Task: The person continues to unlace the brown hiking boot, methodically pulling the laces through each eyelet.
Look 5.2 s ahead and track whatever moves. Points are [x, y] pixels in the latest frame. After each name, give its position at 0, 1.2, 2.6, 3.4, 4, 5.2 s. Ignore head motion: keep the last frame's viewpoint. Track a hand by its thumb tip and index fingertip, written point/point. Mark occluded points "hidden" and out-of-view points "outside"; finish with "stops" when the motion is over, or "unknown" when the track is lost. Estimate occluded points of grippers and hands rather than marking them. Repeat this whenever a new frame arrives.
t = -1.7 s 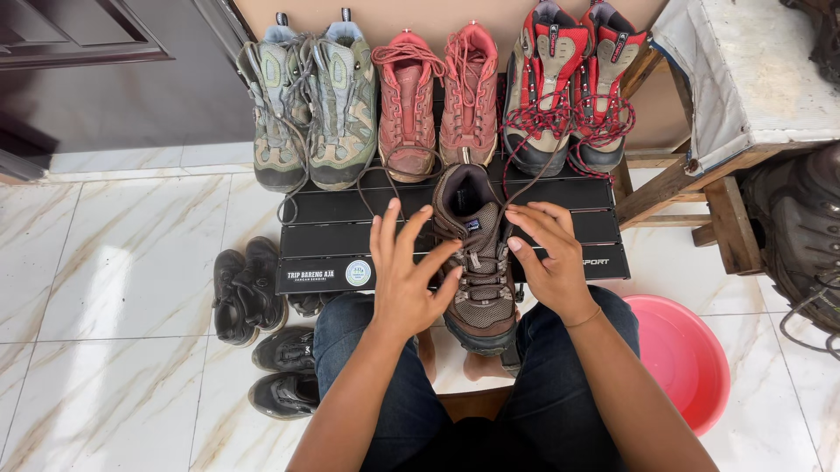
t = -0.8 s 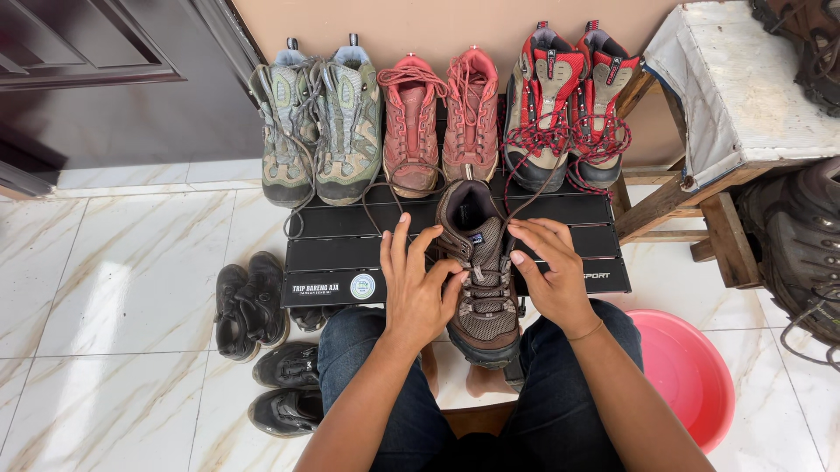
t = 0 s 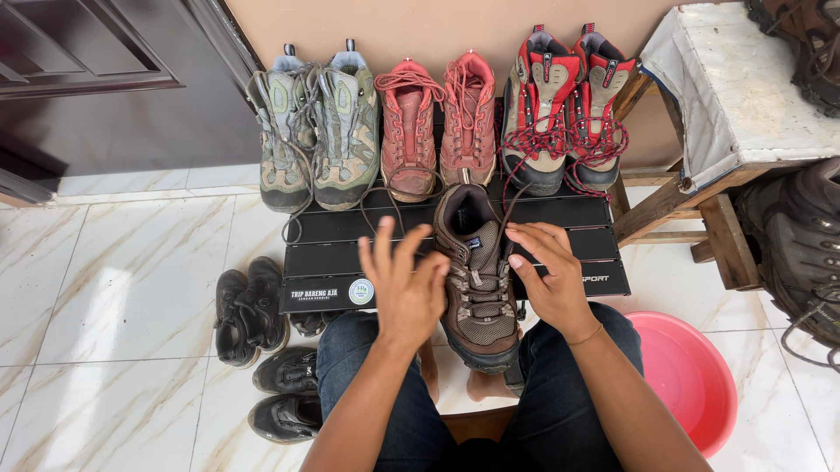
brown shoelace: [466, 273] [475, 279] [476, 285] [480, 286] [484, 286] [494, 277]
left hand: [445, 263]/[443, 264] [463, 274]/[462, 277] [465, 285]/[457, 255] [480, 298]/[470, 245] stops
right hand: [512, 253]/[506, 229] [513, 254]/[506, 229] [510, 261]/[507, 247] [500, 284]/[500, 273] [504, 280]/[498, 270] [555, 273]/[549, 248]

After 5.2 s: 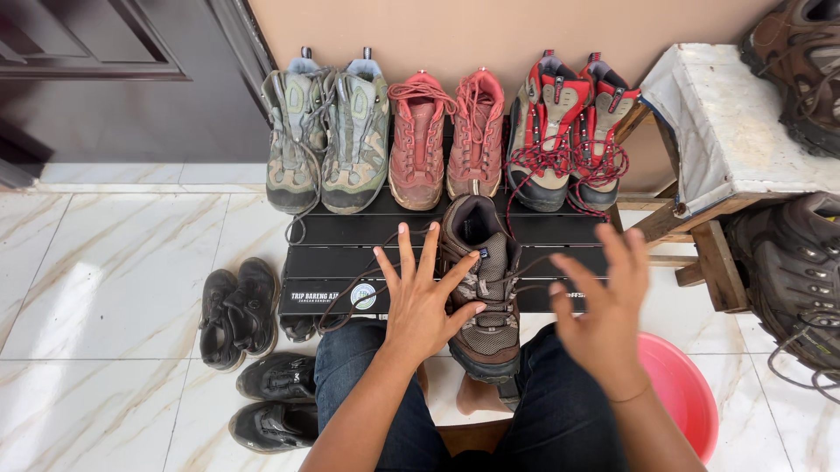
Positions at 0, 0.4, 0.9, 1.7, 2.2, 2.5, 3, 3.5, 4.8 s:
left hand: [483, 305]/[476, 255] [483, 305]/[476, 255] [484, 304]/[478, 255] [484, 305]/[477, 254] [482, 306]/[482, 257] [481, 304]/[480, 258] [496, 310]/[488, 292] [507, 300]/[499, 300] [502, 308]/[493, 298]
right hand: [558, 284]/[555, 259] [546, 271]/[542, 269] [511, 285]/[508, 280] [556, 257]/[556, 253] [532, 273]/[527, 269] [557, 262]/[553, 243] [535, 284]/[535, 275] [540, 231]/[540, 224] [504, 258]/[502, 245]

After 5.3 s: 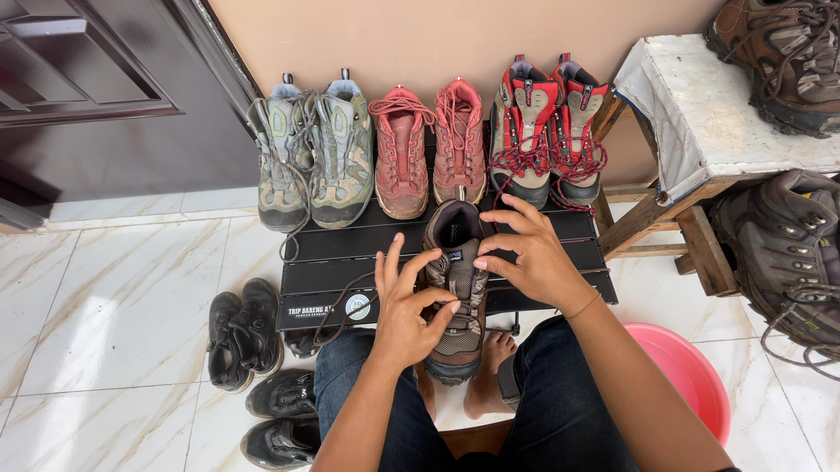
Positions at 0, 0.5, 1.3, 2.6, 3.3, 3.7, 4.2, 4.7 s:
brown hiking boot: [457, 290] [458, 289] [473, 266] stops
brown shoelace: [459, 307] [464, 308] [459, 286] [459, 285] [450, 282] stops
left hand: [458, 301]/[454, 303] [472, 306]/[466, 302] [462, 285]/[460, 283] [469, 286]/[467, 287] [442, 272]/[436, 261] [441, 270]/[435, 271] [466, 284]/[463, 284] [472, 293]/[468, 282]
right hand: [477, 262]/[479, 254] [480, 263]/[483, 256] [497, 262]/[508, 256] stops

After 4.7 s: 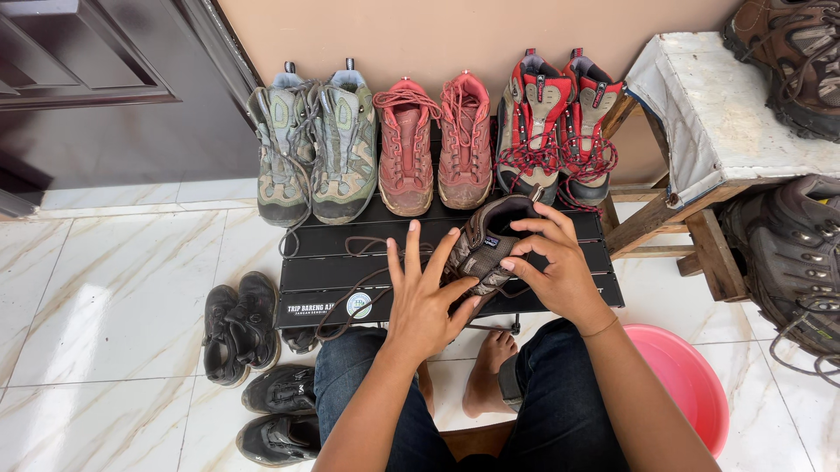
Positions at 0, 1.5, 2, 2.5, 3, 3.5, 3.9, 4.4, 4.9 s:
brown shoelace: [459, 282] [451, 278] [451, 280] [454, 281] [441, 270] [448, 277] [448, 285] [469, 281] [467, 290]
left hand: [479, 295]/[475, 283] [445, 267]/[440, 270] [437, 278]/[443, 265] [449, 280]/[451, 256] [465, 307]/[431, 276] [471, 312]/[440, 278] [466, 316]/[441, 285] [483, 360]/[467, 290] [476, 366]/[484, 311]
right hand: [502, 259]/[512, 256] [502, 259]/[512, 258] [503, 260]/[509, 255] [496, 266]/[500, 263] [462, 279]/[470, 280] [470, 285]/[485, 282] [469, 307]/[473, 305] [497, 286]/[496, 282] [498, 294]/[499, 292]

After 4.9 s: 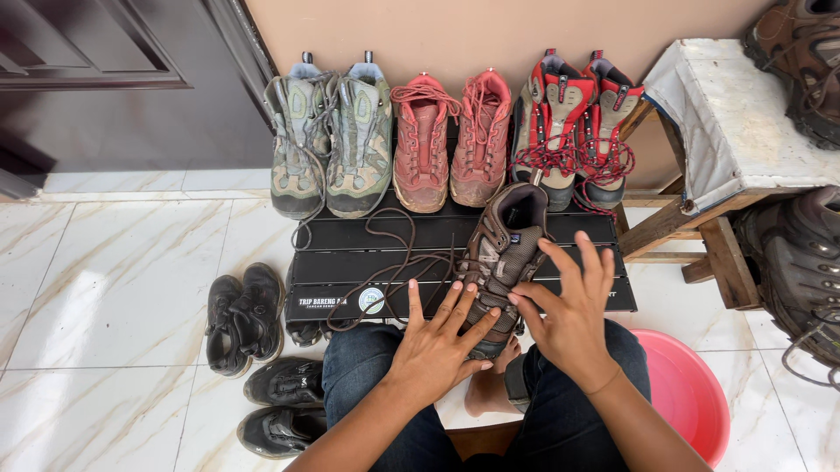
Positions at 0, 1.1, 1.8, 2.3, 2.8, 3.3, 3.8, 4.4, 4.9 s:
brown shoelace: [483, 288] [464, 268] [480, 248] [423, 223] [484, 183] [470, 197] [497, 198] [481, 220] [488, 196]
left hand: [488, 365]/[499, 310] [496, 363]/[502, 313] [472, 248]/[474, 242] [416, 168]/[426, 162] [486, 173]/[485, 177] [494, 151]/[499, 150] [483, 212]/[493, 189] [480, 220]/[480, 220] [437, 223]/[436, 217]
right hand: [515, 294]/[516, 292] [474, 269]/[475, 265] [495, 244]/[498, 242] [520, 238]/[521, 240] [485, 190]/[490, 172] [455, 208]/[456, 204] [505, 153]/[506, 145] [493, 224]/[486, 201] [572, 166]/[578, 162]

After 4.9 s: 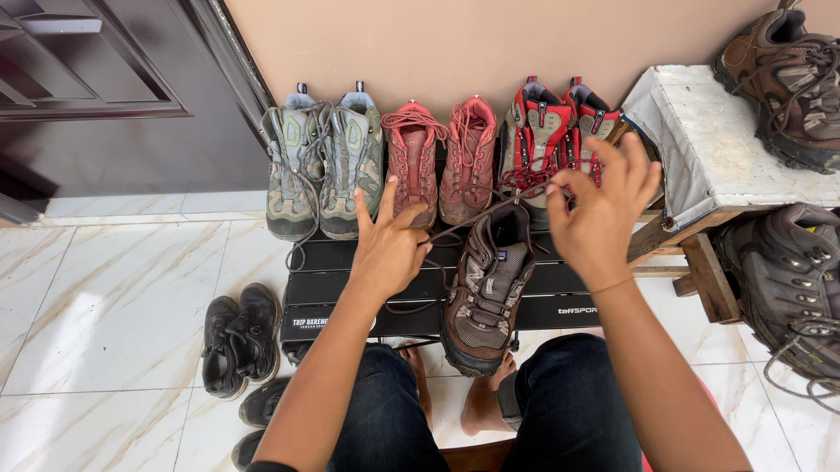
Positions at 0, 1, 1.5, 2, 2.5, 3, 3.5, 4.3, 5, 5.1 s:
brown shoelace: [475, 219] [470, 279] [465, 292] [463, 288] [464, 291] [464, 291] [466, 288] [463, 291] [469, 304] [473, 307]
left hand: [427, 246]/[426, 240] [497, 348]/[480, 316] [499, 383]/[491, 330] [498, 384]/[484, 339] [499, 384]/[490, 335] [498, 384]/[484, 341] [502, 381]/[487, 337] [500, 384]/[485, 336] [500, 385]/[484, 338] [498, 385]/[489, 333]
right hand: [554, 190]/[559, 187] [485, 307]/[487, 298] [494, 329]/[499, 328] [481, 327]/[494, 337] [472, 306]/[486, 306] [468, 312]/[487, 301] [491, 315]/[494, 318] [482, 317]/[493, 319] [489, 334]/[495, 336] [507, 355]/[509, 355]

